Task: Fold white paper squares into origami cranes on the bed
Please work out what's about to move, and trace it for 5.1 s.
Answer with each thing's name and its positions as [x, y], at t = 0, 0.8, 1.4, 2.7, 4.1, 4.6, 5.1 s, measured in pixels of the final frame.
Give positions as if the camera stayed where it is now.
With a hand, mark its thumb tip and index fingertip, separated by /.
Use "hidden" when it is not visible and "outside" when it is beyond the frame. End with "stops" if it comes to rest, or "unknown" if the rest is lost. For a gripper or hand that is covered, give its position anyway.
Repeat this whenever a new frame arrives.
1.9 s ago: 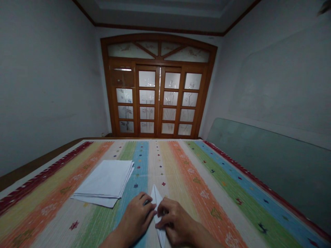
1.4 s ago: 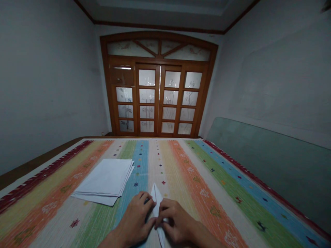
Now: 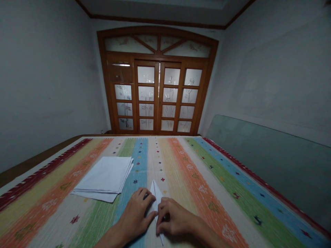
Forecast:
left hand: [152, 212]/[156, 203] [152, 213]/[156, 204] [152, 213]/[156, 204] [156, 237]/[156, 205] [155, 232]/[156, 203] [155, 235]/[155, 203] [158, 238]/[155, 203]
right hand: [155, 235]/[154, 235] [158, 228]/[154, 236] [157, 236]/[154, 236] [164, 238]/[162, 222] [166, 226]/[156, 229] [166, 224]/[155, 228] [166, 222]/[155, 225]

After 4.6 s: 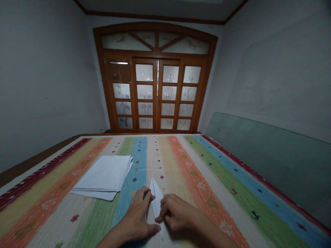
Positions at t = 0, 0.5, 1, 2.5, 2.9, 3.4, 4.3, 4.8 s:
left hand: [155, 231]/[154, 200] [157, 234]/[155, 200] [154, 224]/[154, 198] [152, 222]/[157, 194] [152, 217]/[156, 194] [153, 220]/[156, 193] [154, 222]/[158, 196] [157, 228]/[164, 228]
right hand: [165, 221]/[155, 224] [165, 218]/[154, 221] [167, 202]/[159, 202] [160, 203]/[158, 202] [158, 213]/[157, 204] [158, 213]/[157, 205] [156, 220]/[158, 205] [159, 216]/[155, 200]

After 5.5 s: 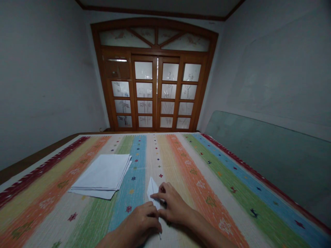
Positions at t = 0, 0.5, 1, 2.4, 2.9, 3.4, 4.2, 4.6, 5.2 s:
left hand: [158, 226]/[162, 234] [157, 229]/[158, 236] [160, 236]/[159, 238] [153, 215]/[159, 215] [152, 215]/[156, 216] unknown
right hand: [156, 214]/[150, 197] [158, 213]/[149, 197] [158, 214]/[150, 201] [156, 215]/[149, 191] [162, 206]/[154, 195] [159, 205]/[154, 205] [158, 207]/[152, 201] [161, 211]/[151, 199] [158, 216]/[151, 193]

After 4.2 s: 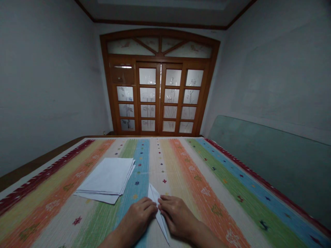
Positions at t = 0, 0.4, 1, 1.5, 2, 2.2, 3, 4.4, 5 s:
folded white paper crane: [158, 211] [158, 210] [158, 211] [158, 211] [158, 211] [158, 211] [158, 210] [159, 201] [156, 204]
left hand: [155, 212]/[158, 214] [153, 213]/[158, 214] [153, 213]/[159, 214] [160, 218]/[162, 219] [157, 223]/[163, 223] [158, 222]/[164, 221] [156, 224]/[168, 218] [151, 209]/[162, 199] [156, 210]/[162, 202]
right hand: [163, 214]/[156, 208] [165, 218]/[155, 206] [162, 224]/[155, 199] [162, 225]/[154, 198] [165, 221]/[156, 195] [164, 225]/[156, 195] [160, 230]/[155, 197] [167, 200]/[161, 203] [161, 211]/[155, 208]

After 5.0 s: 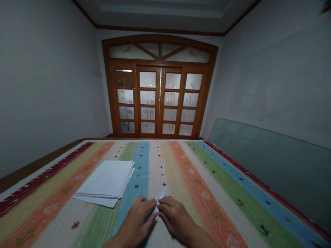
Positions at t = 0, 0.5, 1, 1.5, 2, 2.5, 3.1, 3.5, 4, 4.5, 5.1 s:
folded white paper crane: [155, 207] [154, 211] [154, 213] [154, 212] [154, 213] [155, 214] [156, 214] [158, 215] [158, 209] [158, 215] [158, 214]
left hand: [155, 214]/[161, 206] [145, 211]/[156, 205] [140, 215]/[153, 206] [139, 223]/[152, 210] [143, 222]/[151, 210] [146, 221]/[152, 210] [148, 226]/[154, 211] [157, 232]/[158, 219] [154, 217]/[159, 218] [153, 216]/[159, 217] [154, 212]/[152, 196]
right hand: [161, 214]/[155, 212] [162, 221]/[156, 208] [160, 231]/[153, 208] [159, 222]/[153, 208] [159, 220]/[154, 219] [164, 217]/[160, 217] [165, 215]/[160, 212] [166, 220]/[156, 214] [166, 213]/[158, 213] [165, 216]/[156, 210] [162, 210]/[158, 196]

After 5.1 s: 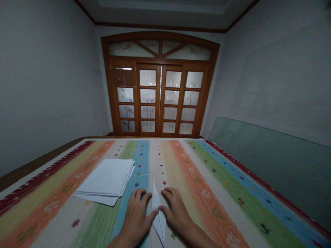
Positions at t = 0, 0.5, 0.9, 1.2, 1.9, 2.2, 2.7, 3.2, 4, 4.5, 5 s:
left hand: [154, 210]/[153, 195] [153, 209]/[154, 199] [155, 205]/[159, 203] [155, 208]/[159, 206] [155, 203]/[153, 191] [157, 205]/[154, 196] [156, 202]/[152, 194] [157, 201]/[151, 202] [160, 205]/[154, 213] [156, 206]/[153, 213] [158, 205]/[157, 211]
right hand: [162, 208]/[158, 194] [163, 208]/[161, 198] [160, 207]/[157, 197] [163, 208]/[158, 207] [159, 205]/[160, 193] [157, 204]/[160, 190] [158, 206]/[161, 195] [156, 203]/[161, 203] [156, 203]/[160, 212] [155, 206]/[158, 217] [158, 204]/[157, 214]

